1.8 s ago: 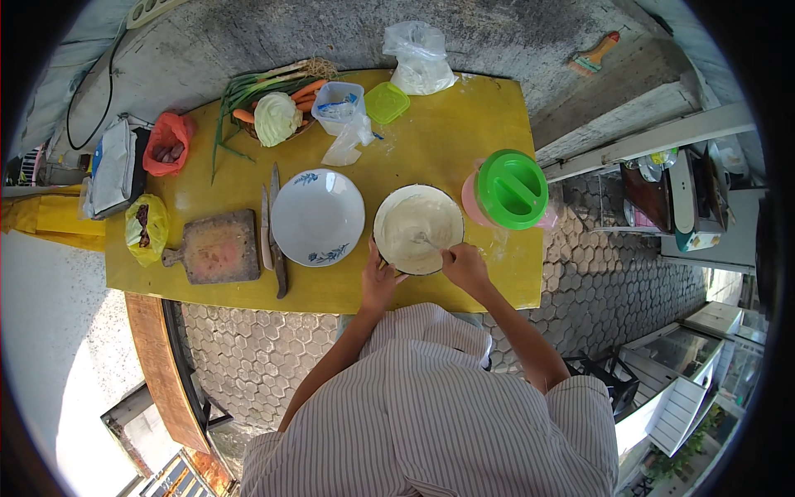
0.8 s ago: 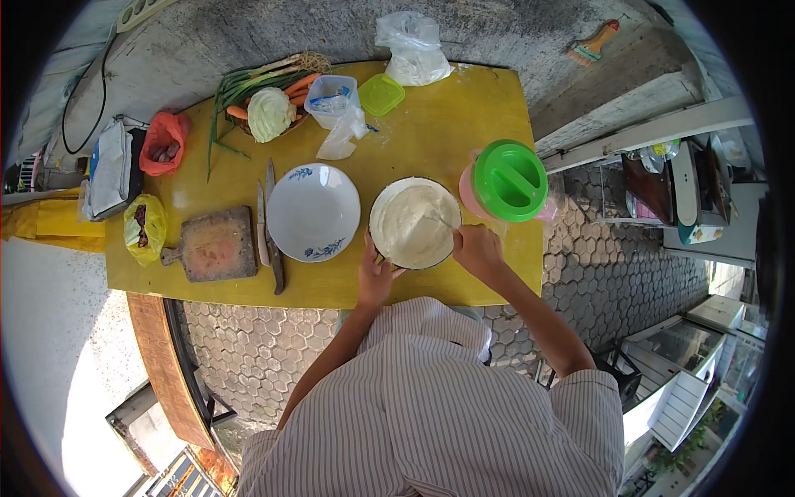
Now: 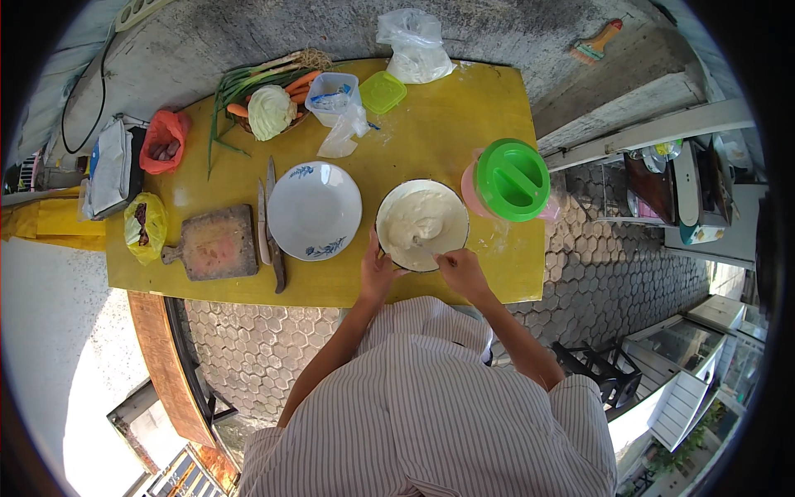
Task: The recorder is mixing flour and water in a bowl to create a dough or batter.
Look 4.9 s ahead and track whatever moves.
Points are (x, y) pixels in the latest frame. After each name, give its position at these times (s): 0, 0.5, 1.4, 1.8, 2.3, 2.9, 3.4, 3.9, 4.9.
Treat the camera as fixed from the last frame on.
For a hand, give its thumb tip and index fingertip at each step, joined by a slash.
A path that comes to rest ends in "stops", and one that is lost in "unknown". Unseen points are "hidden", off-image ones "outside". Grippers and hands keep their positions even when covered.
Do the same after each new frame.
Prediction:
metal spoon: (426, 247) (436, 223) (444, 252) (449, 227) (427, 252) (454, 245) (426, 252) (450, 225) (442, 230)
right hand: (441, 258)/(446, 270) (447, 242)/(454, 253) (463, 246)/(474, 259) (455, 241)/(461, 251) (449, 257)/(458, 258) (473, 262)/(467, 248) (452, 255)/(452, 256) (462, 241)/(464, 244) (448, 246)/(449, 248)

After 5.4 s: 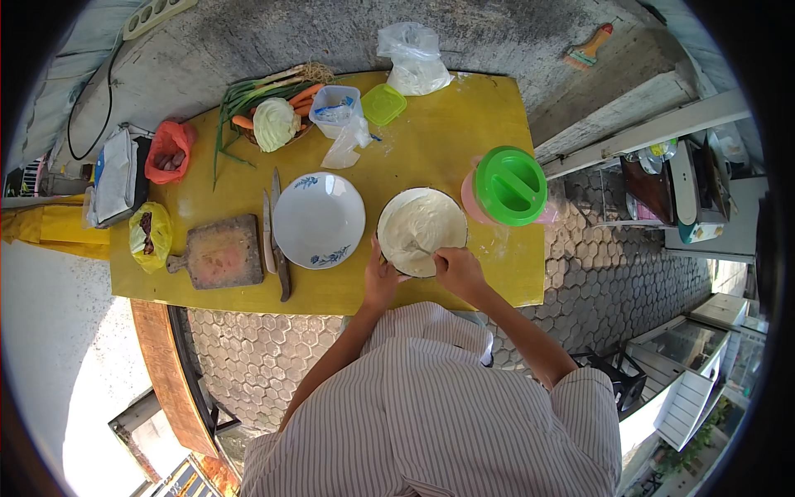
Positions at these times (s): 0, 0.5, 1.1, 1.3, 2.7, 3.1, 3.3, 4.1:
metal spoon: (424, 250) (429, 208) (438, 246) (435, 236) (450, 224) (425, 255) (423, 241) (444, 227)
right hand: (439, 251)/(443, 256) (438, 223)/(437, 223) (451, 278)/(454, 279) (453, 257)/(456, 260) (456, 245)/(459, 251) (448, 247)/(453, 254) (445, 244)/(451, 251) (457, 242)/(460, 249)

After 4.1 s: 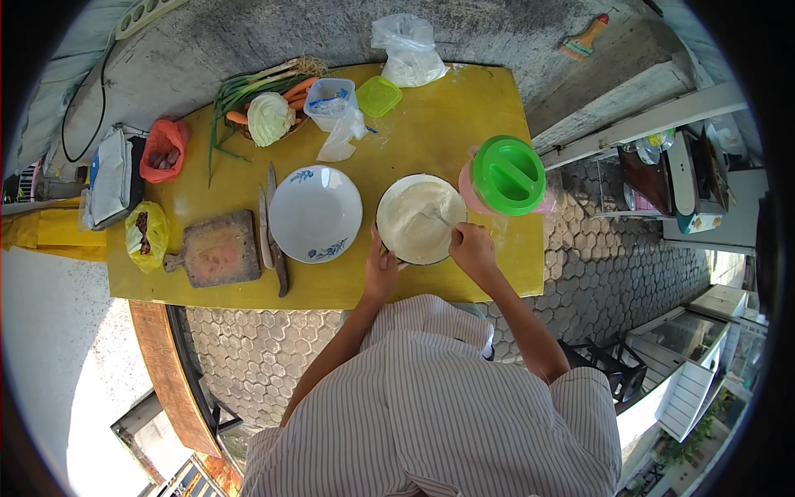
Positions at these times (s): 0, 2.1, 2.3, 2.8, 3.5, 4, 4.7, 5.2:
metal spoon: (441, 220) (423, 247) (464, 218) (429, 205) (454, 214) (437, 229) (420, 248) (430, 231)
left hand: (394, 256)/(378, 222) (392, 253)/(372, 222) (391, 255)/(373, 223) (392, 253)/(374, 223) (395, 252)/(383, 219) (395, 252)/(381, 219) (392, 253)/(375, 221) (378, 264)/(366, 241)
right hand: (455, 235)/(458, 242) (443, 246)/(448, 253) (467, 233)/(471, 245) (458, 229)/(449, 213) (471, 238)/(471, 231) (453, 241)/(452, 244) (440, 251)/(444, 259) (449, 241)/(446, 237)

